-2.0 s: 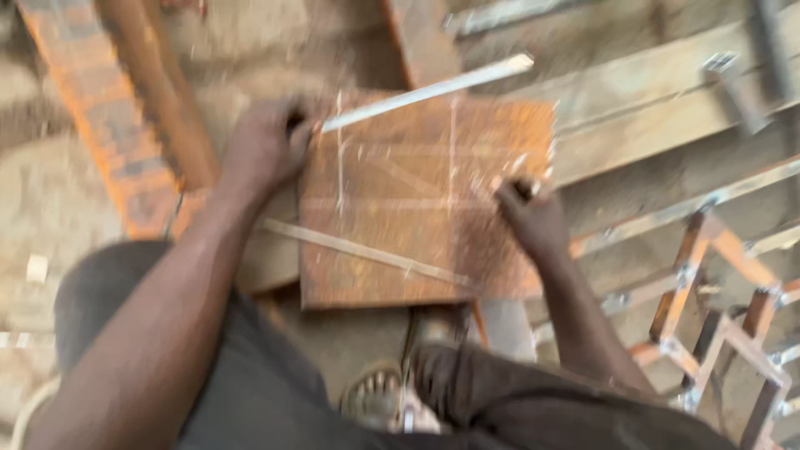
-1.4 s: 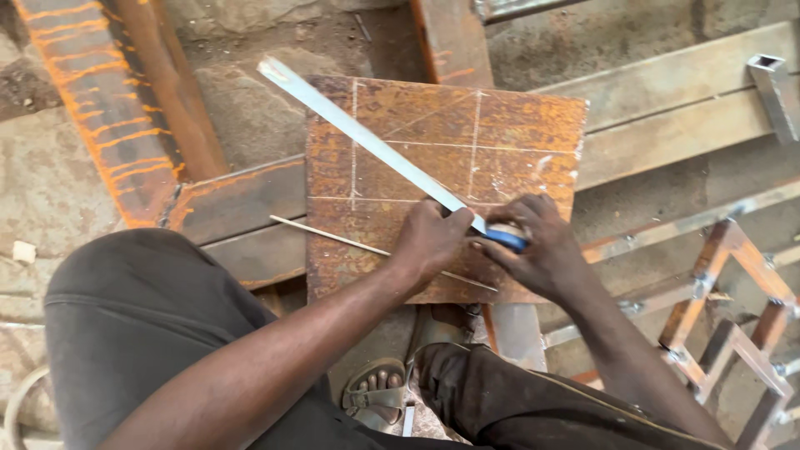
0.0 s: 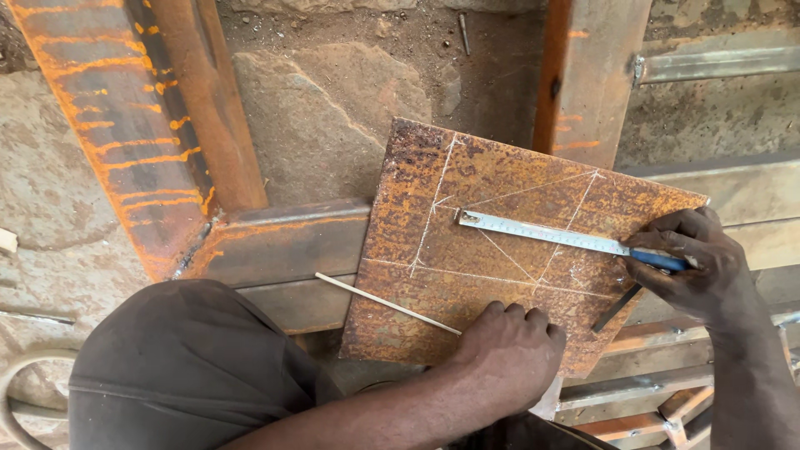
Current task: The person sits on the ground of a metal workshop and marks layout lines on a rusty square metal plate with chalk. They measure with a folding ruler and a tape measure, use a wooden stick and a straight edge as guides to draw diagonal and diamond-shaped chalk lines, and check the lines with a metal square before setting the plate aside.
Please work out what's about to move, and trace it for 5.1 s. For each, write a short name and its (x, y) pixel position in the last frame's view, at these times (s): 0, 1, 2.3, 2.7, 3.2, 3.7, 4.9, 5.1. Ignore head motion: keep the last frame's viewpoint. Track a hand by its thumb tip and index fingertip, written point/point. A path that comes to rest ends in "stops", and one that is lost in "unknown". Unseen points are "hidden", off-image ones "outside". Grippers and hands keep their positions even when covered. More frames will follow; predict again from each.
blue tape measure: (658, 259) (656, 259) (658, 259) (668, 258) (652, 260) (641, 254) (506, 212) (485, 186)
white chalk piece: hidden hidden hidden hidden hidden hidden (587, 314) (607, 305)
left hand: (537, 358)/(536, 341) (531, 357)/(530, 340) (543, 371)/(542, 354) (532, 386)/(532, 357) (521, 365)/(525, 345) (500, 364)/(506, 347) (520, 215)/(526, 205) (506, 191)/(508, 185)
right hand: (631, 268)/(635, 243) (626, 268)/(627, 239) (629, 267)/(631, 242) (636, 270)/(641, 245) (624, 268)/(626, 243) (617, 263)/(618, 240) (574, 313)/(576, 294) (606, 314)/(611, 301)

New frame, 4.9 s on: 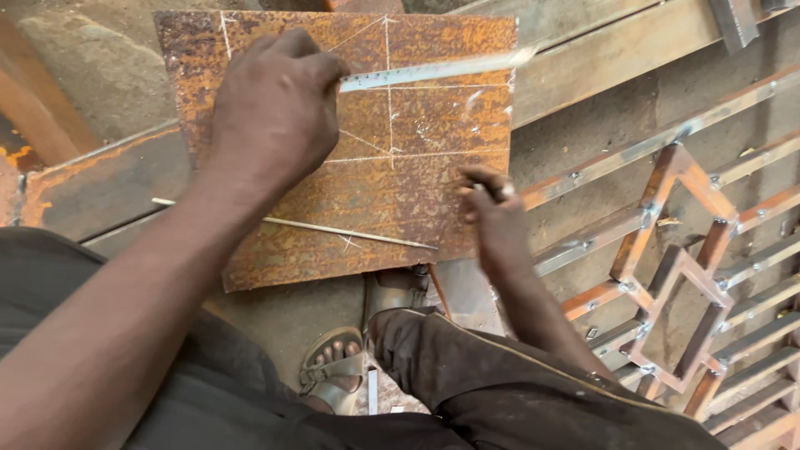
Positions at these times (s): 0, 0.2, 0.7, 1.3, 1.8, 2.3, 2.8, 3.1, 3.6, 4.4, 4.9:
blue tape measure: (319, 85) (316, 84) (316, 88) (313, 87) (311, 85) (312, 83) (312, 84) (312, 85) (312, 84) (239, 31) (302, 127)
white chalk piece: (480, 189) (496, 174) (537, 135) (519, 109) (507, 91) (505, 88) (503, 88) (503, 89) (469, 137) (414, 215) (403, 231)
left hand: (330, 82)/(340, 76) (337, 81)/(340, 77) (327, 80)/(337, 80) (330, 86)/(337, 83) (326, 87)/(335, 83) (325, 86)/(334, 83) (323, 86)/(336, 83) (325, 85)/(336, 82) (325, 89)/(337, 82) (264, 11)/(241, 31) (223, 73)/(218, 63)
right hand: (467, 192)/(465, 175) (510, 191)/(509, 175) (532, 144)/(543, 122) (529, 117)/(531, 104) (513, 100)/(518, 90) (508, 95)/(511, 91) (508, 95)/(510, 91) (505, 94)/(509, 88) (503, 99)/(512, 94) (416, 240)/(415, 226) (411, 252)/(399, 234)

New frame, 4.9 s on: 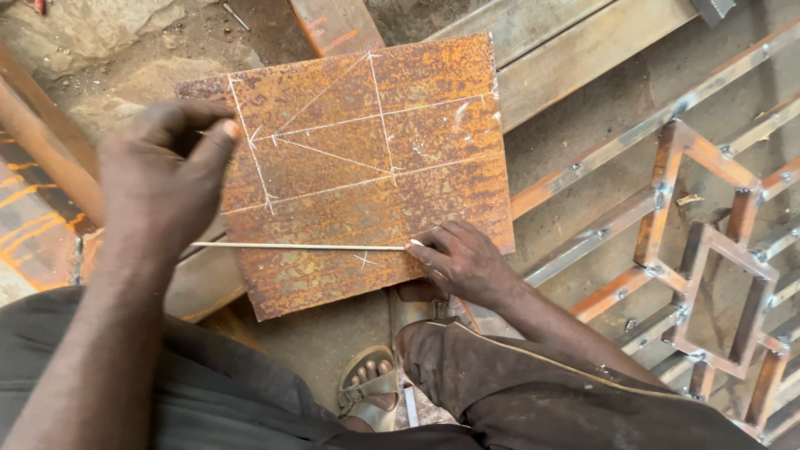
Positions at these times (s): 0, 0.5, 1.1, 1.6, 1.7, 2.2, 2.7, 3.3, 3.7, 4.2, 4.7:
blue tape measure: (306, 160) (369, 234) (377, 119) stops
thin wooden stick: (306, 246) (411, 86) (403, 74) (400, 80) (401, 79) (399, 75) stops
white chalk piece: (416, 244) (511, 133) (510, 132) (512, 139) (511, 137) (509, 135) (517, 118) (512, 107) stops
left hand: (234, 125)/(229, 118) (403, 248)/(443, 219) (401, 130)/(414, 95) (401, 136)/(411, 93) stops
right hand: (426, 263)/(412, 247) (507, 155)/(508, 137) (504, 156)/(500, 130) (511, 164)/(502, 137) (513, 164)/(501, 137) (513, 161)/(500, 131) (522, 144)/(508, 115) (505, 129)/(506, 109) (504, 131)/(505, 111) (504, 131)/(504, 109) (503, 133)/(506, 117)

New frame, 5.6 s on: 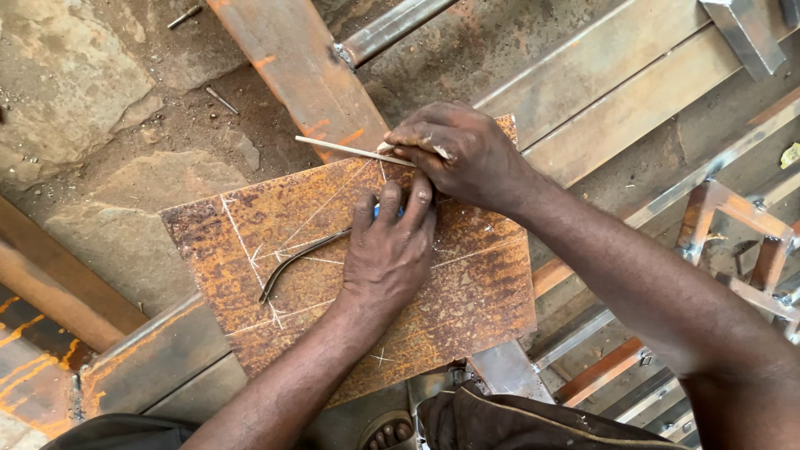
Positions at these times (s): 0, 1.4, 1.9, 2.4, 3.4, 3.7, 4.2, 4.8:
blue tape measure: (386, 211) (382, 213) (380, 212) (387, 206) (341, 299) (353, 298) (369, 277) (361, 289)
thin wooden stick: (412, 164) (404, 163) (403, 162) (403, 160) (457, 230) (461, 215) (474, 214) (470, 217)
white chalk piece: (384, 148) (429, 163) (476, 175) (507, 179) (554, 219) (518, 237) (522, 203) (528, 158)
left hand: (421, 227)/(418, 196) (417, 228)/(422, 175) (413, 226)/(423, 176) (411, 223)/(422, 174) (374, 292)/(371, 277) (384, 293)/(385, 281) (391, 294)/(399, 276) (391, 294)/(396, 277)
right hand: (403, 152)/(395, 136) (462, 186)/(437, 161) (513, 194)/(482, 174) (537, 203)/(509, 178) (559, 228)/(569, 221) (516, 242)/(527, 236) (522, 224)/(523, 214) (526, 174)/(521, 167)

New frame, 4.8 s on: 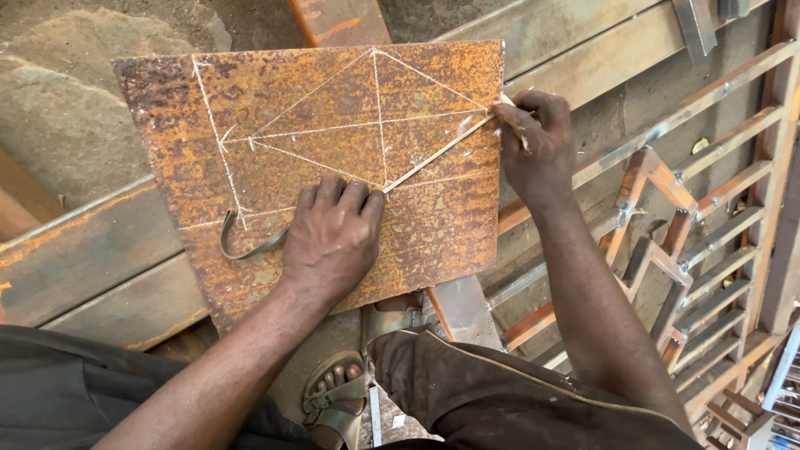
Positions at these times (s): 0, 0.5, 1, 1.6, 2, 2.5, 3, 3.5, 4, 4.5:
white chalk piece: (505, 100) (511, 98) (520, 92) (514, 87) stops
right hand: (501, 117)/(498, 107) (502, 116)/(503, 104) (508, 111)/(510, 100) (506, 105)/(504, 94) (509, 103)/(505, 94) (508, 105)/(504, 94) (513, 106)/(504, 95) stops

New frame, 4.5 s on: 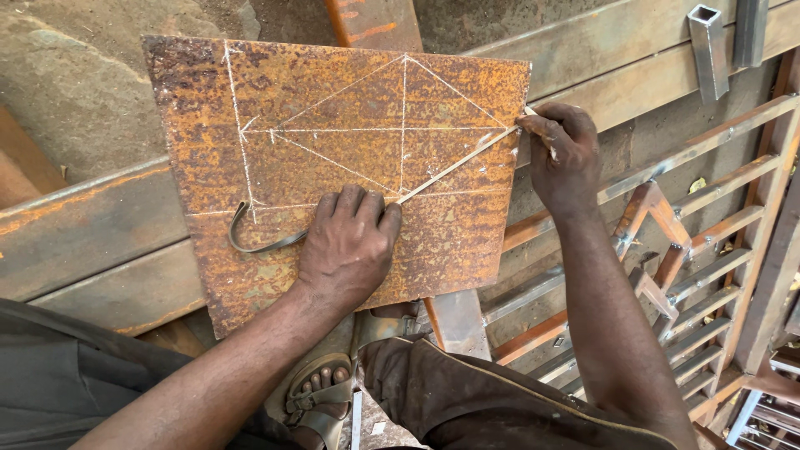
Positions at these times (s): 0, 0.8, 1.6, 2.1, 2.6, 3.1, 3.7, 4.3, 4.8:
blue tape measure: (346, 216) (348, 215) (348, 215) (347, 217) (346, 217) (346, 216) (343, 214) (354, 254) hidden
thin wooden stick: (468, 157) (471, 157) (470, 156) (470, 157) (467, 157) (470, 155) (467, 154) (468, 234) (440, 238)
white chalk piece: (529, 111) (406, 195) (431, 180) (448, 169) (513, 128) (399, 201) (573, 127) (553, 254) hidden
left hand: (382, 230)/(387, 206) (384, 232)/(385, 214) (383, 231)/(387, 207) (384, 231)/(386, 208) (381, 228)/(385, 208) (381, 229)/(386, 209) (368, 222)/(376, 200) (388, 271)/(388, 252) outside
right hand: (532, 128)/(524, 121) (419, 197)/(414, 182) (437, 189)/(435, 175) (454, 181)/(453, 167) (516, 132)/(518, 119) (409, 211)/(410, 194) (588, 133)/(589, 120) (597, 243)/(593, 236) (489, 249)/(475, 271)

